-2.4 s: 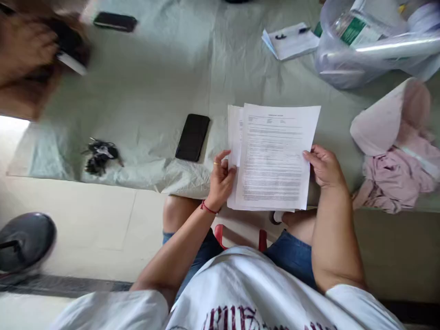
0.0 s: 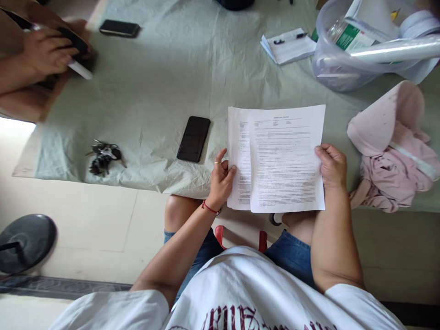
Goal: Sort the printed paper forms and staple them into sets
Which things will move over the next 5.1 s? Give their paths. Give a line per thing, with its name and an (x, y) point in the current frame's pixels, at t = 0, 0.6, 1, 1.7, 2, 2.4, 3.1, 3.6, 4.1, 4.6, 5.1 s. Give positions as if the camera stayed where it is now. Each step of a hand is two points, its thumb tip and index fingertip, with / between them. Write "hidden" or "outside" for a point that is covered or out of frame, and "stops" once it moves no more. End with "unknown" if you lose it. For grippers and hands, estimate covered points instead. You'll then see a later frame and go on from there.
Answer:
stack of printed paper forms: (253, 159) (255, 160) (255, 159) (252, 159) (260, 160) (264, 160) (265, 160) (257, 160) stops
printed paper sheet: (287, 159) (299, 158) (299, 158) (288, 161) (280, 164) (275, 160) (271, 160) (308, 154) (296, 159) stops
left hand: (235, 165)/(226, 149) (235, 165)/(226, 150) (234, 165)/(226, 150) (235, 165)/(228, 151) (236, 164)/(233, 156) (236, 164)/(234, 157) (236, 162)/(233, 158) stops
right hand: (313, 147)/(316, 150) (330, 150)/(331, 150) (328, 149)/(329, 151) (315, 148)/(318, 151) (307, 149)/(307, 152) (304, 149)/(304, 151) (302, 151)/(301, 153) (344, 152)/(345, 153) (332, 152)/(333, 153) stops

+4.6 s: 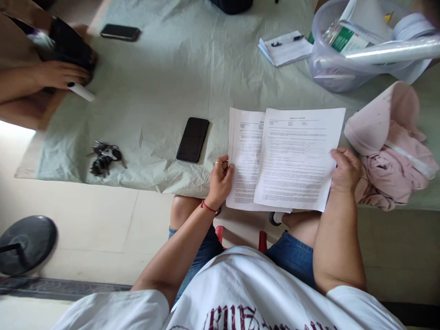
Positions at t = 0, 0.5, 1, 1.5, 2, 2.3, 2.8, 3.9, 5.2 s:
stack of printed paper forms: (256, 159) (254, 160) (254, 160) (255, 160) (263, 161) (266, 161) (265, 161) (296, 106) (269, 145)
printed paper sheet: (297, 159) (296, 160) (295, 160) (289, 162) (277, 163) (269, 161) (266, 161) (296, 106) (269, 145)
left hand: (234, 163)/(231, 159) (234, 163)/(231, 158) (234, 163)/(231, 159) (235, 164)/(231, 159) (235, 163)/(232, 158) (234, 161)/(231, 159) (240, 165)/(232, 158) (240, 145)/(240, 137) (252, 175)/(255, 163)
right hand: (332, 151)/(333, 154) (330, 152)/(331, 154) (330, 152)/(330, 153) (322, 150)/(324, 154) (308, 152)/(309, 156) (302, 152)/(301, 155) (295, 151)/(296, 151) (310, 139)/(332, 102) (311, 155)/(302, 164)

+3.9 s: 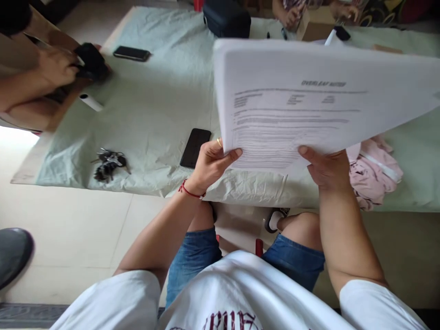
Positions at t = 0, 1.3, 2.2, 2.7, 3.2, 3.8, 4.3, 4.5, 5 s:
stack of printed paper forms: (285, 124) (265, 153) (271, 196) (304, 142) (302, 136) (272, 185) (271, 189) (270, 190) (279, 206)
printed paper sheet: (285, 124) (265, 153) (271, 196) (304, 142) (302, 136) (272, 185) (271, 189) (270, 190) (279, 206)
left hand: (244, 152)/(242, 146) (251, 178)/(253, 169) (245, 173)/(252, 181) (265, 137)/(266, 140) (265, 146)/(260, 141) (244, 163)/(249, 164) (248, 165)/(254, 171) (248, 165)/(253, 171) (257, 176)/(257, 182)
right hand: (297, 148)/(312, 121) (299, 162)/(293, 169) (302, 196)/(293, 197) unknown

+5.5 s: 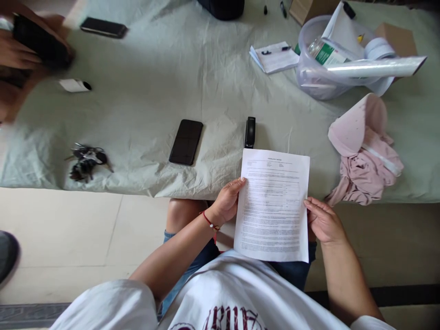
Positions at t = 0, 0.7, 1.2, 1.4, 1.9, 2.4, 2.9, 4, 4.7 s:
stack of printed paper forms: (274, 205) (268, 210) (267, 214) (267, 214) (266, 214) (268, 211) (269, 211) (269, 193) (271, 189)
printed paper sheet: (274, 205) (268, 210) (267, 214) (267, 214) (266, 214) (268, 211) (269, 211) (269, 193) (271, 189)
left hand: (249, 177)/(253, 183) (244, 167)/(242, 173) (252, 174)/(252, 163) (249, 171)/(250, 167) (239, 163)/(247, 167) (241, 167)/(238, 173) (239, 174)/(234, 177) (239, 156)/(236, 149) (242, 156)/(238, 155)
right hand: (303, 201)/(303, 200) (296, 195)/(292, 197) (296, 196)/(292, 200) (297, 196)/(293, 200) (294, 194)/(291, 198) (296, 193)/(294, 198) (297, 192)/(295, 199) (290, 172)/(293, 174) (294, 170)/(296, 172)

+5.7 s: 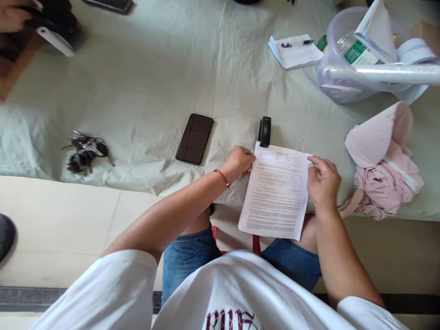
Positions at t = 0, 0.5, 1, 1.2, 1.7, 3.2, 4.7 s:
stack of printed paper forms: (276, 192) (276, 191) (276, 191) (275, 192) (270, 190) (282, 159) (282, 162)
printed paper sheet: (276, 192) (276, 191) (276, 191) (275, 192) (270, 190) (282, 159) (282, 162)
left hand: (253, 161)/(255, 162) (253, 160)/(254, 161) (253, 161)/(254, 161) (255, 162)/(254, 161) (250, 167)/(253, 172) (235, 156)/(235, 160) unknown
right hand: (311, 166)/(305, 158) (276, 158)/(259, 140) (271, 157)/(258, 142) (273, 157)/(258, 142) (306, 137)/(299, 137) (305, 142)/(307, 137) (302, 142)/(304, 138)

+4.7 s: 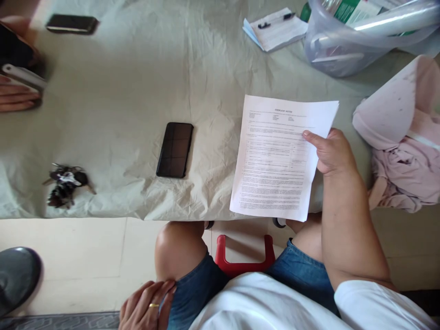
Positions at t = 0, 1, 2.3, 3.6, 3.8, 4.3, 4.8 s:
stack of printed paper forms: (278, 159) (278, 171) (266, 153) (244, 157) (247, 155) (241, 154) (240, 153)
printed paper sheet: (278, 159) (278, 171) (277, 151) (291, 134) (309, 135) (284, 153) (309, 144)
right hand: (297, 131)/(300, 126) (293, 140)/(292, 135) (297, 133)/(301, 127) (308, 124)/(314, 119) (331, 120)/(336, 117) (294, 140)/(298, 129) (321, 131)/(331, 118)

